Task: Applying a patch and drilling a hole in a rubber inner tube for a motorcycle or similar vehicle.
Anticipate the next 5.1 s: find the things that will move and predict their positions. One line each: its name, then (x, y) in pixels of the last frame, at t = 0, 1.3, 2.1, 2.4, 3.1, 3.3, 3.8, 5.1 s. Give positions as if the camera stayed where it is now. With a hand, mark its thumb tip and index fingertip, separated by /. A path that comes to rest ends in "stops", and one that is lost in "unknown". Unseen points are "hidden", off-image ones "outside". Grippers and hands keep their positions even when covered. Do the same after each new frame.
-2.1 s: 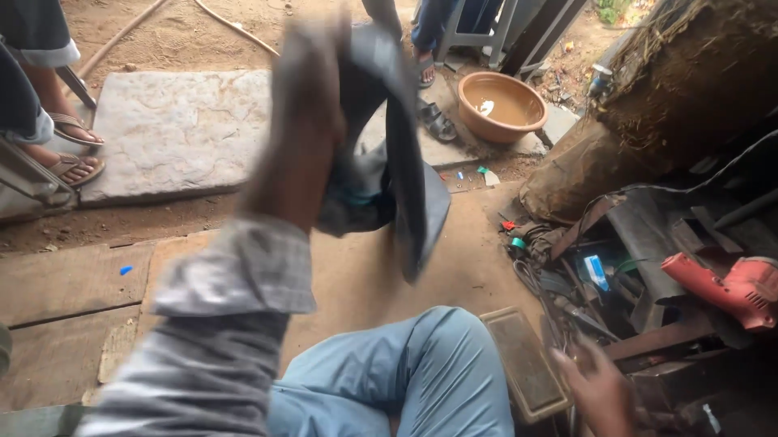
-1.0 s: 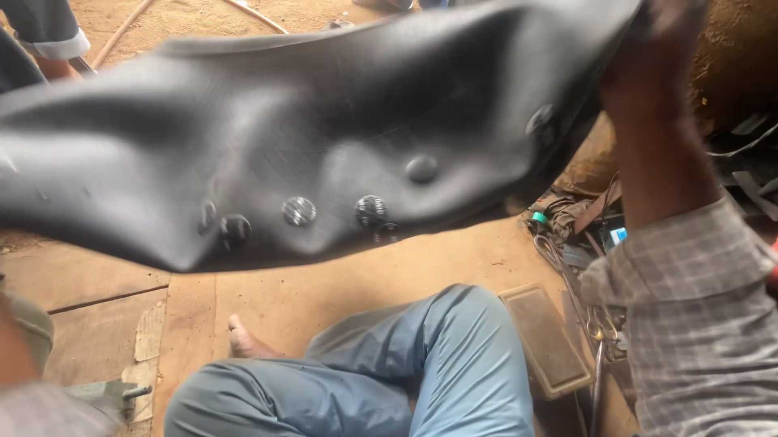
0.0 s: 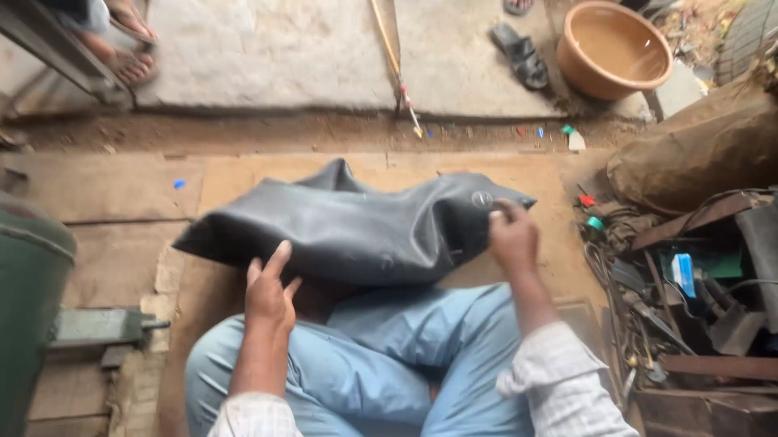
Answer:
black rubber inner tube: (359, 231) (356, 234) (370, 208) (377, 218) (358, 250) (364, 248) (351, 244) (397, 266)
left hand: (279, 248)/(271, 248) (298, 224)/(300, 225) (330, 141)/(338, 171) (279, 122)/(297, 138) (224, 221)/(232, 214) (221, 229)/(238, 224) (236, 286)/(265, 282) (256, 258)/(265, 242)
right hand: (495, 212)/(497, 202) (470, 290)/(482, 239) (508, 210)/(510, 203) (608, 28)/(612, 36) (420, 292)/(419, 289) (388, 305)/(409, 299) (373, 217)/(375, 223) (383, 255)/(384, 250)

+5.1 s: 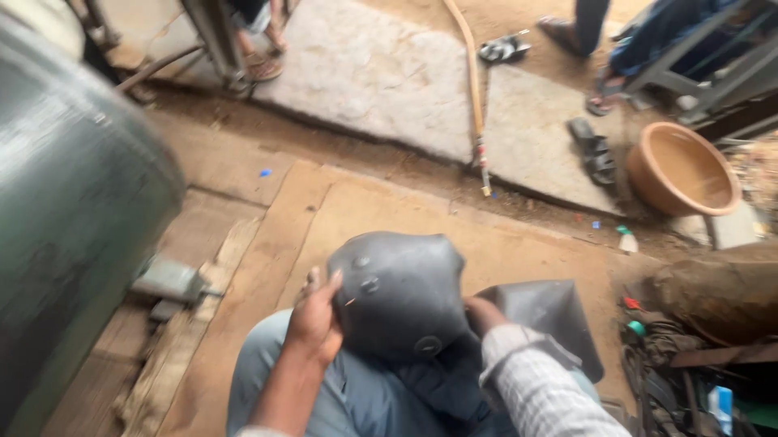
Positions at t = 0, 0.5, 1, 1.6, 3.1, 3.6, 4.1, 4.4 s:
black rubber inner tube: (444, 316) (414, 310) (424, 297) (438, 278) (420, 300) (438, 287) stops
left hand: (333, 271)/(338, 257) (317, 318)/(308, 287) unknown
right hand: (423, 301)/(422, 295) (421, 284)/(417, 285) (439, 274)/(452, 248) (388, 309)/(397, 273) (397, 272)/(400, 281) (344, 232)/(353, 206) (462, 264)/(472, 236) (593, 369)/(611, 355)

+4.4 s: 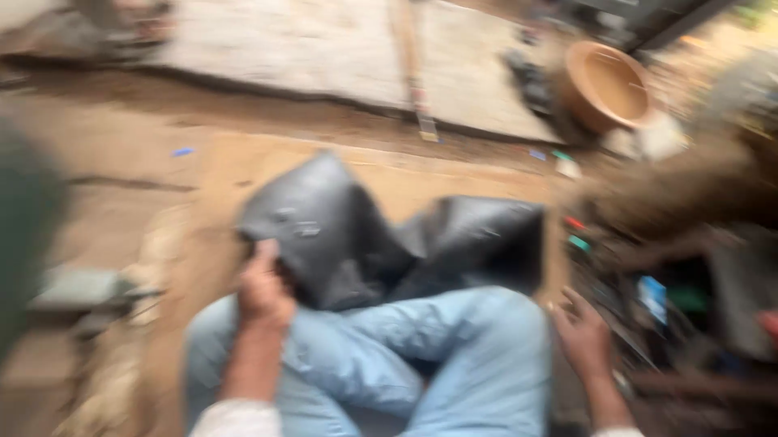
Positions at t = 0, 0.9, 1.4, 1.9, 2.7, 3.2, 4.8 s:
black rubber inner tube: (389, 249) (411, 245) (396, 259) (398, 250) (386, 253) stops
red electric drill: (770, 325) outside hidden hidden (354, 340) (352, 332) hidden
left hand: (271, 239)/(283, 235) (279, 235)/(293, 222) (276, 245)/(290, 234) (269, 249)/(290, 239) (273, 248)/(294, 242) (271, 247)/(292, 242) (272, 257)/(289, 254)
right hand: (550, 303)/(565, 287) outside unknown

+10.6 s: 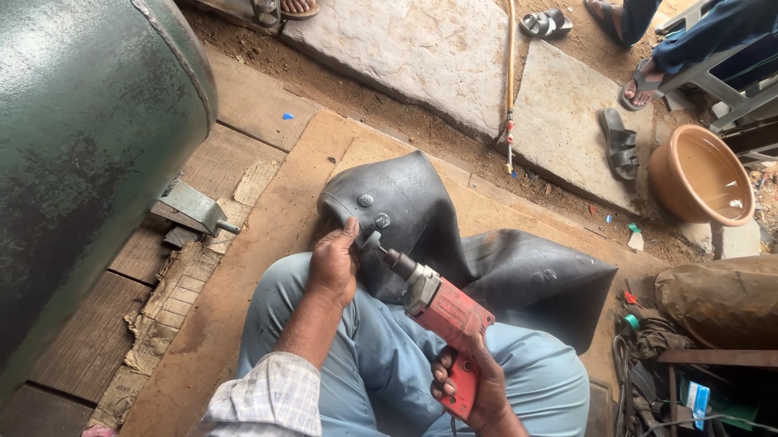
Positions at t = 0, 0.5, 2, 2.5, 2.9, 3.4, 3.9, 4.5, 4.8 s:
red electric drill: (450, 311) (454, 311) (453, 300) (445, 298) (453, 309) (455, 310) (454, 309) (457, 300) (454, 293)
right hand: (479, 335)/(448, 363) (484, 336)/(452, 364) (482, 323)/(450, 349) (475, 323)/(443, 349) (482, 330)/(451, 357) (484, 331)/(454, 358) (483, 331)/(454, 359) (484, 323)/(455, 350) (483, 317)/(451, 344)

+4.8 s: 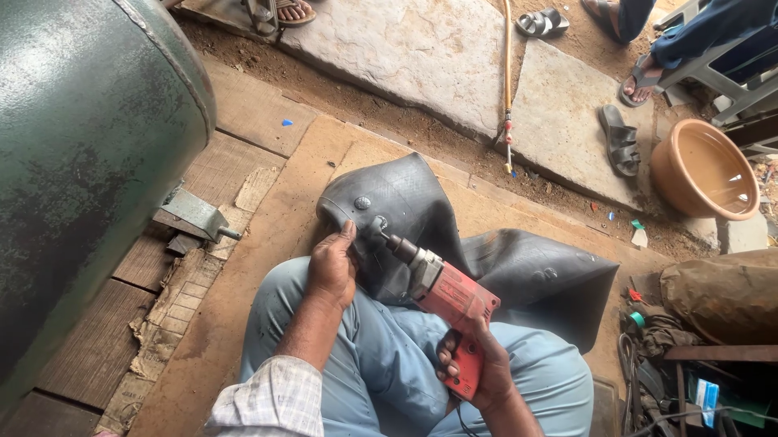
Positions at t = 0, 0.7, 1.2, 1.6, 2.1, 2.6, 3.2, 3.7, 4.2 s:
red electric drill: (455, 295) (449, 296) (453, 304) (456, 298) (457, 307) (460, 308) (460, 308) (454, 299) (457, 313)
right hand: (484, 319)/(453, 346) (478, 319)/(448, 347) (483, 328)/(453, 356) (484, 321)/(454, 347) (486, 329)/(456, 355) (488, 331)/(459, 359) (490, 331)/(462, 358) (485, 324)/(454, 350) (488, 335)/(457, 362)

